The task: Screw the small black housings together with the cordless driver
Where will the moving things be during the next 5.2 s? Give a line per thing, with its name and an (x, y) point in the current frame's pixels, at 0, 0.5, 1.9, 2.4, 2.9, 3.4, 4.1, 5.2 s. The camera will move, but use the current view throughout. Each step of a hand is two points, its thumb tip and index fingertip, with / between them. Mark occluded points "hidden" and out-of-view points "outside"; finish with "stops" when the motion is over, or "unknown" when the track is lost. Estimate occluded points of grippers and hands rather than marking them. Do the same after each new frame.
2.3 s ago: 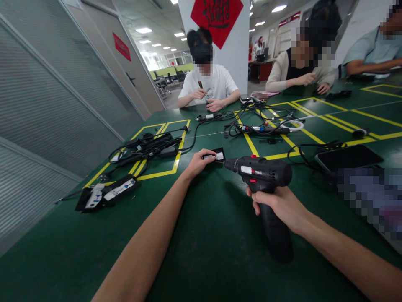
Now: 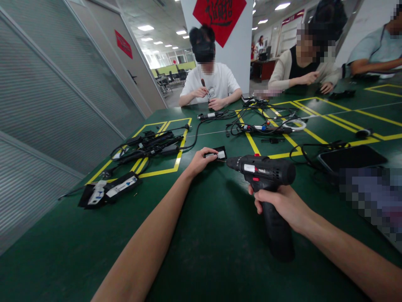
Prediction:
black cordless driver: (268, 187) (268, 187) (267, 188) (267, 188) (267, 187) (268, 187) (238, 202) (236, 208)
left hand: (216, 156)/(218, 153) (217, 157)/(218, 153) (217, 157)/(218, 153) (218, 158)/(218, 153) (217, 158)/(218, 153) (217, 158)/(217, 153) (221, 163)/(220, 152) (222, 156)/(220, 145)
right hand: (255, 195)/(250, 194) (254, 195)/(250, 194) (255, 196)/(247, 191) (255, 196)/(252, 196) (255, 195)/(250, 194) (254, 195)/(250, 195) (249, 220)/(246, 180) (229, 167)/(239, 155)

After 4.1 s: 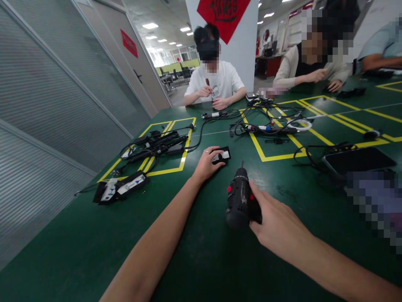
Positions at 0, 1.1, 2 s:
right hand: (252, 219)/(249, 180) (233, 168)/(243, 155) (236, 155)/(233, 146)

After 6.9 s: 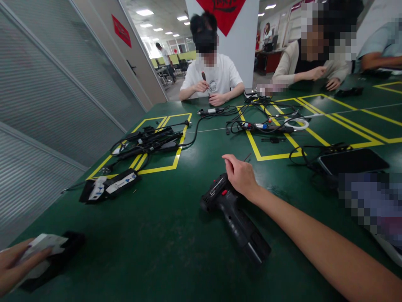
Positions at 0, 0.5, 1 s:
right hand: (227, 162)/(222, 157) (228, 162)/(222, 157) (214, 175)/(206, 160)

